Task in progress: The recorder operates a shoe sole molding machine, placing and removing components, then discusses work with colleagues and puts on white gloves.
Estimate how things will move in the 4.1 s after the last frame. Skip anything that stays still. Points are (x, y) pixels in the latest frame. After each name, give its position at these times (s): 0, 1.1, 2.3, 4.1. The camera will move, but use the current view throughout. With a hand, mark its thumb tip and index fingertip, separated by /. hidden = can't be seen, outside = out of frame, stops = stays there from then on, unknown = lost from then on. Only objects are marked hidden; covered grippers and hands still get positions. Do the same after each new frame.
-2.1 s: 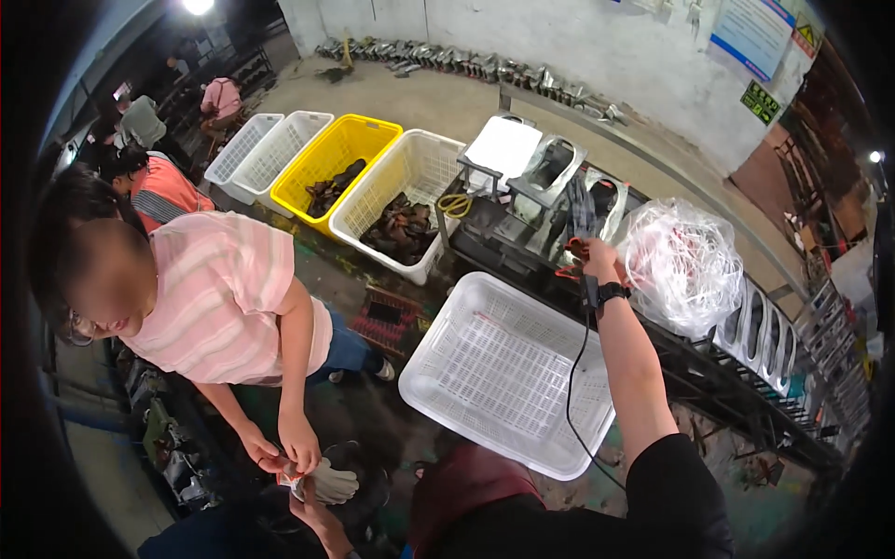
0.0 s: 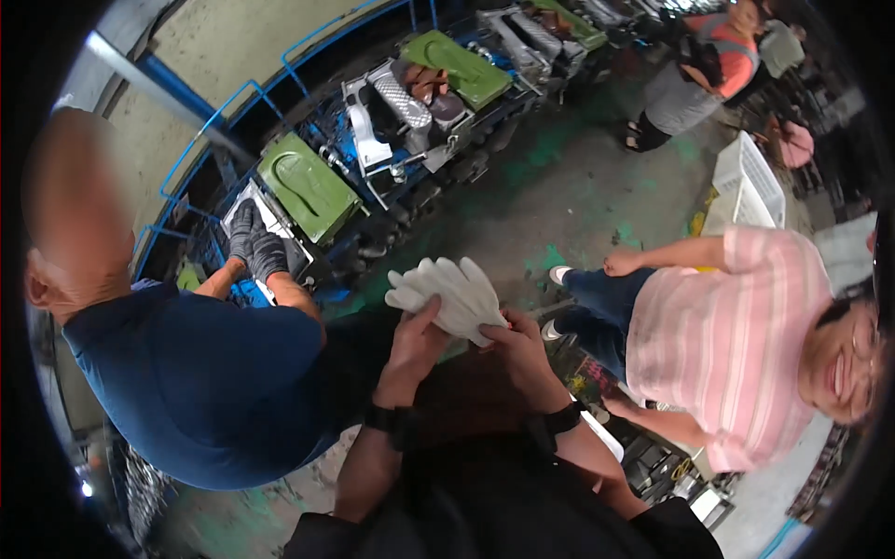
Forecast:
white work glove: (454, 296) (549, 167) (497, 150) (521, 88)
left hand: (430, 299)/(442, 281) (540, 156)/(540, 163) (509, 153)/(504, 165) (544, 94)/(541, 103)
right hand: (483, 328)/(480, 318) (554, 161)/(551, 165) (517, 150)/(520, 147) (519, 92)/(510, 95)

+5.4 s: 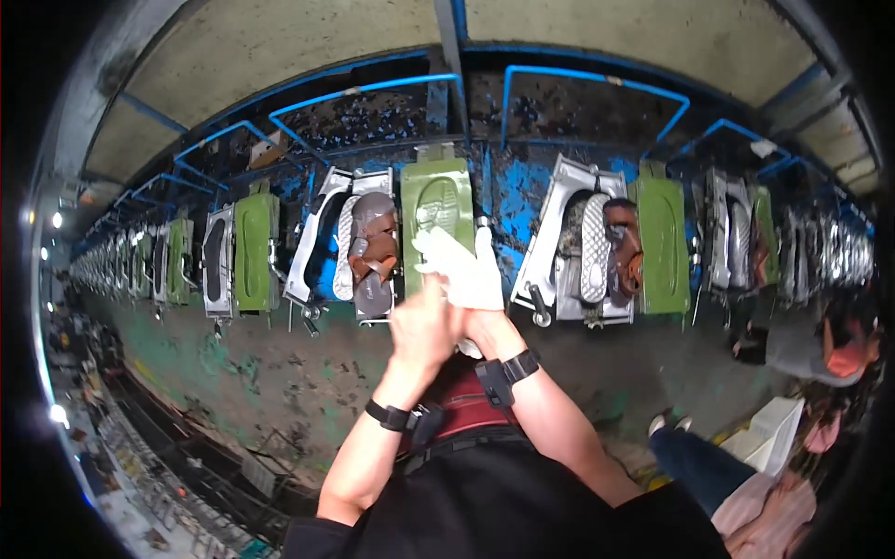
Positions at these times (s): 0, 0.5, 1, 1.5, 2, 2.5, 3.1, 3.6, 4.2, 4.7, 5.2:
white work glove: (461, 268) (499, 245) hidden hidden hidden hidden hidden hidden hidden hidden hidden
white work glove: hidden hidden hidden hidden hidden (316, 350) (293, 379) (280, 288) (291, 301) (288, 275) (267, 258)
left hand: (464, 302)/(454, 301) (484, 329)/(468, 334) (452, 350)/(453, 336) (489, 374)/(491, 367) (443, 363)/(450, 366) (284, 356)/(282, 333) (286, 348)/(278, 317) (272, 324)/(273, 295) (282, 317)/(289, 298) (286, 287)/(287, 288) (269, 250)/(279, 240)
right hand: (470, 239)/(447, 226) (478, 235)/(476, 213) (427, 327)/(428, 325) (452, 338)/(457, 338) (411, 347)/(410, 346) (349, 351)/(364, 352) (279, 363)/(295, 374) (288, 305)/(294, 309) (292, 334)/(303, 339) (294, 323)/(300, 319) (283, 286)/(290, 285)

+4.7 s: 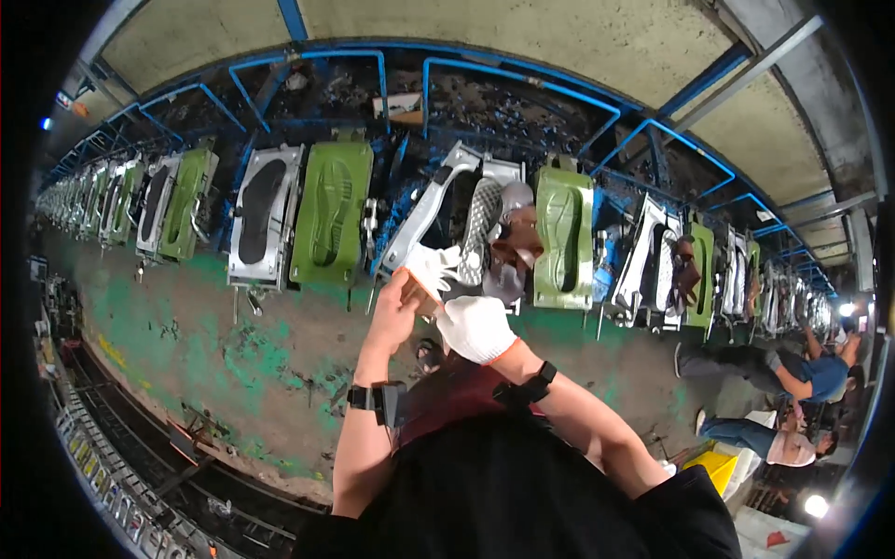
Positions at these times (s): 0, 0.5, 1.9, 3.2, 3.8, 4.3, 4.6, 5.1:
white work glove: (431, 268) (416, 246) (462, 273) (399, 283) hidden hidden hidden hidden
left hand: (423, 282)/(420, 284) (433, 236)/(439, 226) (498, 260)/(496, 233) (381, 269)/(382, 248) (465, 255)/(461, 220) (449, 259)/(440, 249) (446, 249)/(446, 223) (435, 197)/(420, 193)
right hand: (444, 325)/(450, 320) (430, 281)/(436, 280) (491, 300)/(501, 293) (464, 351)/(466, 347) (453, 293)/(454, 271) (431, 253)/(436, 248) (411, 259)/(414, 257) (437, 277)/(443, 276)

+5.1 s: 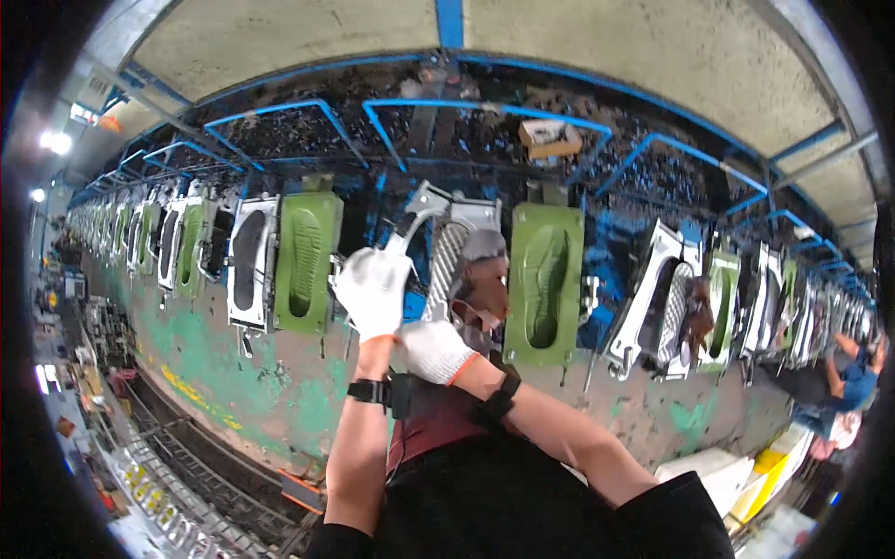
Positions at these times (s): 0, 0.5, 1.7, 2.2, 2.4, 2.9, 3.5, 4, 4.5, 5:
black insole with patterned underside: (446, 263) (448, 267) (424, 309) (445, 303) (458, 282) (455, 273) (453, 282) (455, 278) (462, 282) (458, 286)
silver hinged mold frame: (420, 245) (420, 245) (420, 245) (420, 245) (420, 245) (420, 245) (442, 282) (454, 284) stops
left hand: (394, 262)/(378, 259) (464, 328)/(477, 292) (409, 302)/(405, 299) (434, 277)/(434, 261) (445, 248)/(446, 239) (437, 307)/(434, 298) (405, 369)/(390, 320) (432, 339)/(441, 323) (457, 253)/(456, 234) (487, 272)/(477, 243)
right hand: (400, 345)/(410, 342) (498, 331)/(510, 326) (419, 340)/(430, 340) (461, 300)/(475, 308) (473, 276)/(485, 281) (449, 276)/(448, 271) (446, 306)/(443, 283) (458, 343)/(454, 326) (428, 376)/(456, 329) (435, 386)/(459, 338)

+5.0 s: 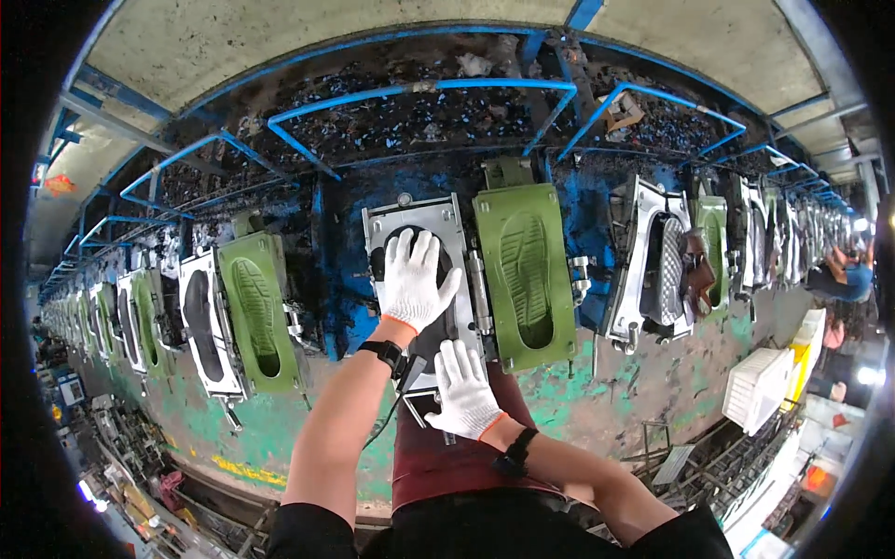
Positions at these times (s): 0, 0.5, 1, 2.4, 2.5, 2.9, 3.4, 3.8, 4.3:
silver hinged mold frame: (422, 286) (422, 286) (422, 286) (418, 304) (442, 294) (471, 295) stops
brown sandal upper: (698, 274) (698, 274) (698, 274) (698, 274) (698, 274) (698, 274) (706, 256) (701, 216) hidden
black insole with patterned underside: (671, 270) (671, 270) (671, 270) (671, 270) (671, 270) (668, 262) (644, 268) (638, 293) (626, 307)
left hand: (454, 269)/(434, 236) (427, 362)/(435, 327) (403, 330)/(412, 344) (362, 317)/(373, 327) (383, 320)/(375, 314) (684, 333)/(694, 324) (683, 266)/(663, 239) (673, 275)/(661, 262) (631, 268)/(615, 275)
right hand: (431, 411)/(443, 352) (455, 370)/(447, 344) (432, 332)/(429, 337) (468, 414)/(469, 403) (487, 419)/(501, 405) (688, 340)/(687, 338) (706, 278)/(704, 287) (694, 246)/(696, 255) (652, 300)/(654, 300)

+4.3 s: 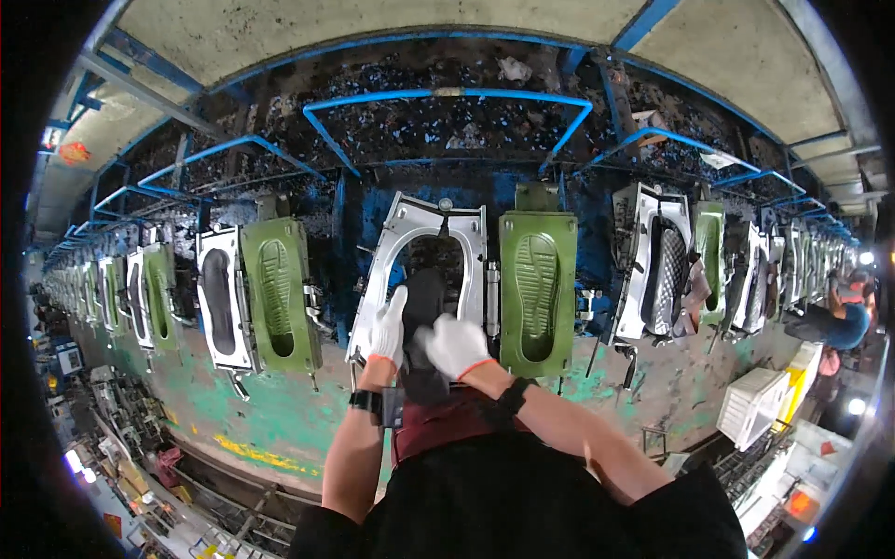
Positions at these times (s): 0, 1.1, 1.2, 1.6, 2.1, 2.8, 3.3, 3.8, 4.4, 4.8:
black insole with patterned underside: (424, 333) (437, 302) (442, 304) (449, 306) (450, 302) (448, 301) (458, 301) (447, 306) (460, 309) (460, 309)
silver hinged mold frame: (417, 286) (417, 286) (417, 286) (430, 295) (449, 303) (450, 301) (450, 301) (450, 301) (454, 308) (465, 302)
left hand: (402, 292)/(402, 297) (420, 333)/(422, 324) (423, 335)/(423, 323) (399, 373)/(368, 325) (431, 371)/(426, 336) (433, 301)/(425, 293) (493, 304)/(477, 258) (493, 291)/(472, 249) (387, 237)/(400, 238) (396, 302)/(396, 309)
right hand: (424, 334)/(444, 333) (424, 310)/(430, 309) (414, 307)/(415, 304) (429, 294)/(435, 293) (450, 337)/(451, 300) (429, 384)/(443, 352) (443, 402)/(466, 359) (433, 406)/(457, 363) (464, 412)/(465, 404) (473, 407)/(467, 398)

